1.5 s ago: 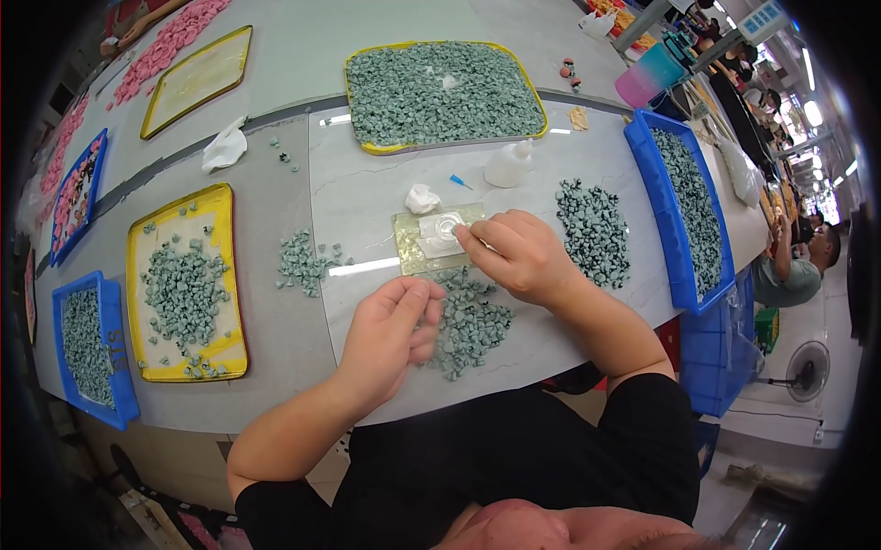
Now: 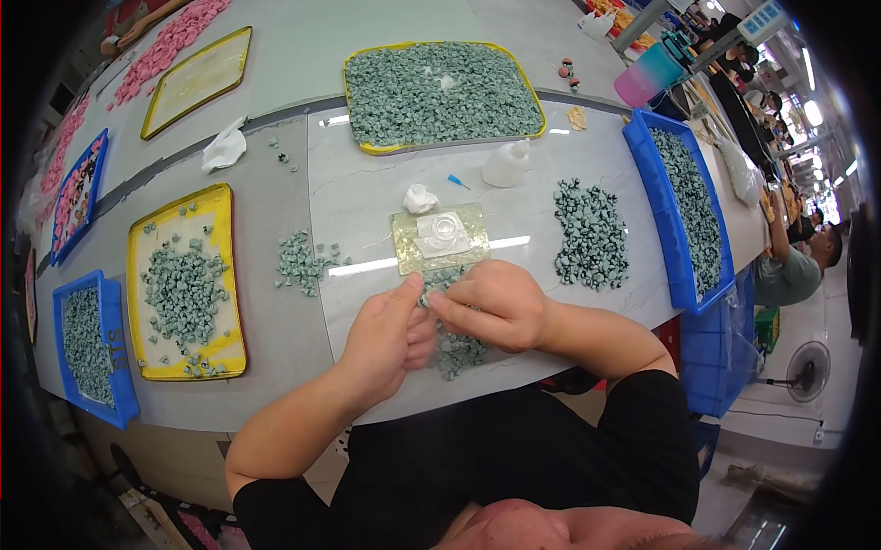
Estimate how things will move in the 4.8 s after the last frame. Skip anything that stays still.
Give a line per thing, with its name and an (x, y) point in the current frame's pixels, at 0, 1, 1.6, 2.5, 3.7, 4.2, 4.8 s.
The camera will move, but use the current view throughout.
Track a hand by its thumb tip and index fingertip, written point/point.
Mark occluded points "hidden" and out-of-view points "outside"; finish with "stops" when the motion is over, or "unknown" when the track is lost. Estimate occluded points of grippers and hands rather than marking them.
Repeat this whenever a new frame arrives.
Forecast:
small green and black plastic piece: hidden hidden hidden hidden hidden (522, 218) (476, 231)
left hand: (413, 273)/(403, 322) (425, 292)/(437, 319) (467, 282)/(468, 314) (486, 268)/(484, 262) (629, 302)/(623, 305) (471, 273)/(478, 262) (430, 286)/(436, 277)
right hand: (453, 314)/(440, 299) (451, 293)/(442, 277) (565, 221)/(557, 213) (586, 218)/(583, 205) (649, 319)/(643, 306) (543, 245)/(536, 221) (495, 252)/(487, 229)

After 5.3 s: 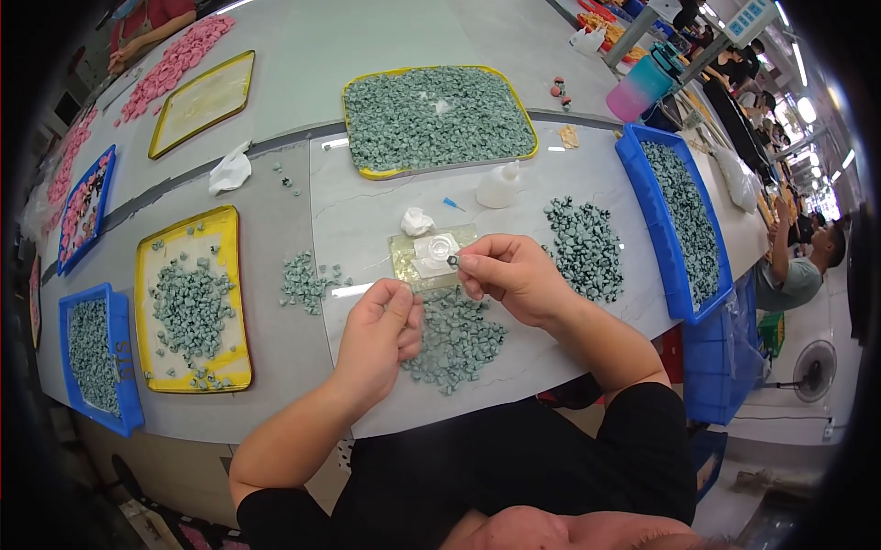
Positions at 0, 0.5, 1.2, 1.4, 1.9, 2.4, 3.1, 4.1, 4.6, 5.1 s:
small green and black plastic piece: (453, 260) (440, 289) (427, 304) (429, 300) (449, 291) hidden hidden hidden hidden hidden
left hand: (406, 288)/(412, 298) (414, 286)/(419, 313) (414, 305)/(419, 319) (418, 303)/(422, 316) (440, 290)/(443, 310) (444, 292)/(451, 306) (486, 289)/(499, 296) (483, 271)/(485, 255) (438, 272)/(447, 267) (424, 275)/(429, 267)
right hand: (466, 260)/(458, 262) (453, 297)/(450, 285) (438, 312)/(435, 301) (439, 308)/(436, 299) (463, 305)/(460, 292) (558, 240)/(556, 233) (511, 300)/(507, 282) (544, 257)/(534, 233) (500, 263)/(480, 236) (475, 256)/(469, 244)

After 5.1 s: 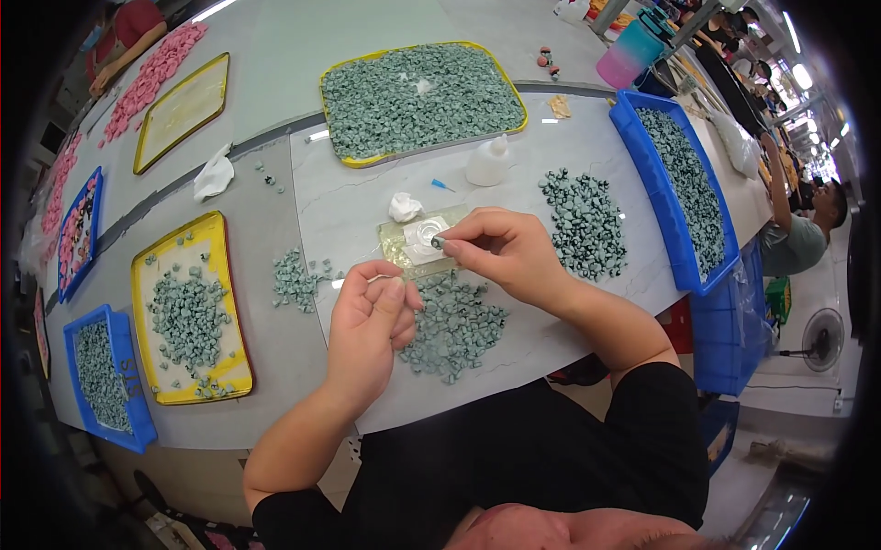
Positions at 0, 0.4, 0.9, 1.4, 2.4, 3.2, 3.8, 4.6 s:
small green and black plastic piece: (436, 242) (424, 269) (408, 291) hidden hidden hidden hidden hidden
small green and black plastic piece: hidden hidden hidden hidden hidden (435, 241) (413, 240) (411, 278)
left hand: (394, 280)/(400, 269) (402, 277)/(411, 292) (394, 282)/(402, 302) (410, 289)/(409, 305) (439, 284)/(451, 290) (421, 290)/(436, 288) (394, 290)/(402, 283) (392, 279)/(410, 297)
right hand: (452, 252)/(444, 239) (444, 280)/(434, 260) (437, 311)/(422, 290) (455, 277)/(440, 260) (478, 285)/(452, 269) (462, 263)/(444, 245) (435, 257)/(419, 234) (428, 288)/(420, 275)

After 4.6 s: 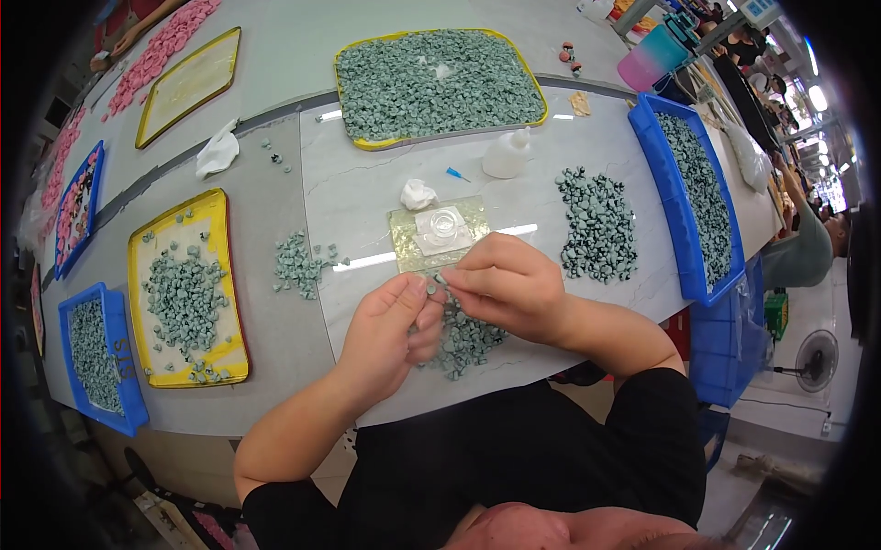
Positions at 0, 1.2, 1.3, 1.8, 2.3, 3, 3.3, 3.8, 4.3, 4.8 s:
small green and black plastic piece: (440, 278) (420, 295) (420, 294) (448, 293) (521, 251) hidden hidden hidden hidden hidden
left hand: (418, 277)/(436, 298) (411, 308)/(418, 312) (411, 308)/(418, 313) (439, 311)/(440, 321) (429, 296)/(444, 284) (451, 302)/(465, 304) (447, 297)/(453, 298) (438, 296)/(443, 289) (433, 295)/(442, 289) (406, 284)/(412, 271)
right hand: (458, 290)/(453, 276) (439, 303)/(427, 289) (437, 303)/(427, 288) (478, 292)/(462, 281) (533, 261)/(524, 244) (482, 303)/(452, 289) (480, 297)/(452, 278) (467, 298)/(445, 282) (478, 287)/(461, 266) (472, 262)/(449, 235)

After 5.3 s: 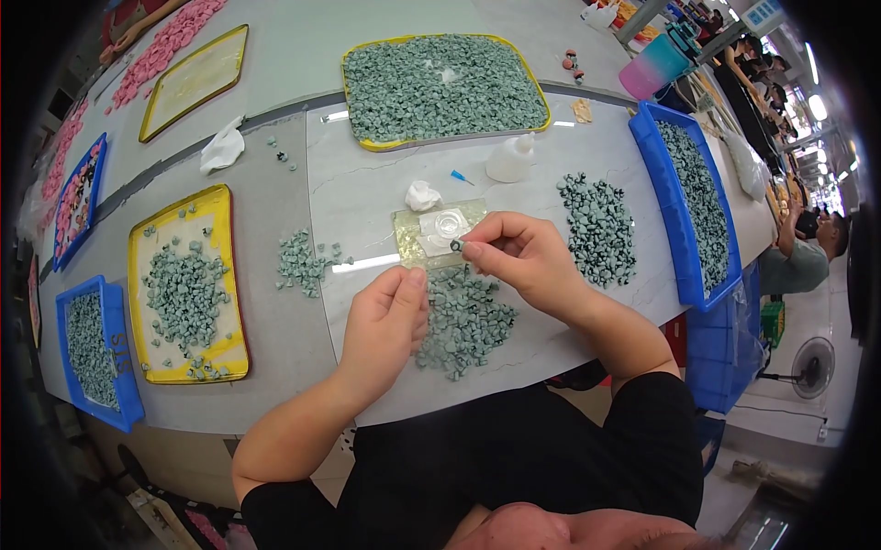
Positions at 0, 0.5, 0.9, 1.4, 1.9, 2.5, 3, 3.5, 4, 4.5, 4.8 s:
small green and black plastic piece: (456, 246) (455, 272) (437, 293) (422, 309) (439, 296) hidden hidden hidden hidden hidden hidden
left hand: (416, 274)/(424, 299) (423, 269)/(426, 303) (421, 277)/(412, 319) (400, 293)/(414, 331) (430, 290)/(431, 326) (491, 268)/(505, 275) (553, 307)/(563, 313) (665, 377)/(662, 364) (643, 351)/(665, 341) (732, 408)/(727, 409) (741, 404)/(737, 403)
right hand: (470, 249)/(464, 248) (468, 280)/(466, 268) (462, 312)/(455, 292) (438, 320)/(434, 309) (458, 309)/(450, 297) (617, 250)/(615, 245) (680, 287)/(680, 281) (741, 299)/(733, 296) (739, 341)/(733, 333) (750, 421)/(760, 409) (762, 415)/(771, 406)

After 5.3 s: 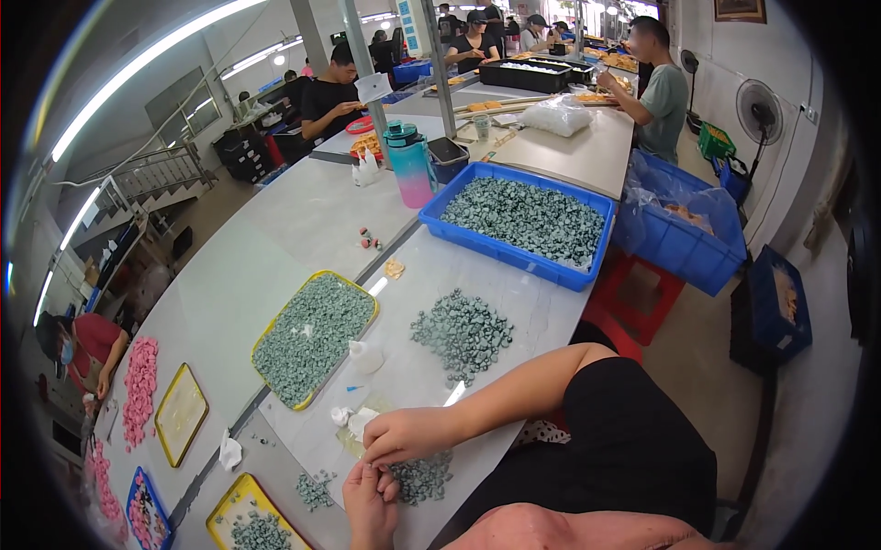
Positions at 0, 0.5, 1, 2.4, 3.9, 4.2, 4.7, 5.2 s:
small green and black plastic piece: hidden hidden hidden (303, 455) (294, 473) (296, 474) (300, 478) (301, 479)
left hand: (363, 460)/(377, 462) (365, 465)/(375, 464) (323, 481)/(330, 475) (294, 486)/(303, 494) (288, 491)/(296, 496) (288, 490)/(294, 493) (288, 488)/(298, 498) (290, 490)/(299, 498)
right hand: (383, 465)/(372, 460) (387, 468)/(380, 464) (346, 483)/(328, 479) (318, 458)/(304, 454) (304, 472)/(294, 470) (305, 475)/(298, 471) (306, 480)/(302, 477) (307, 479)/(304, 477)

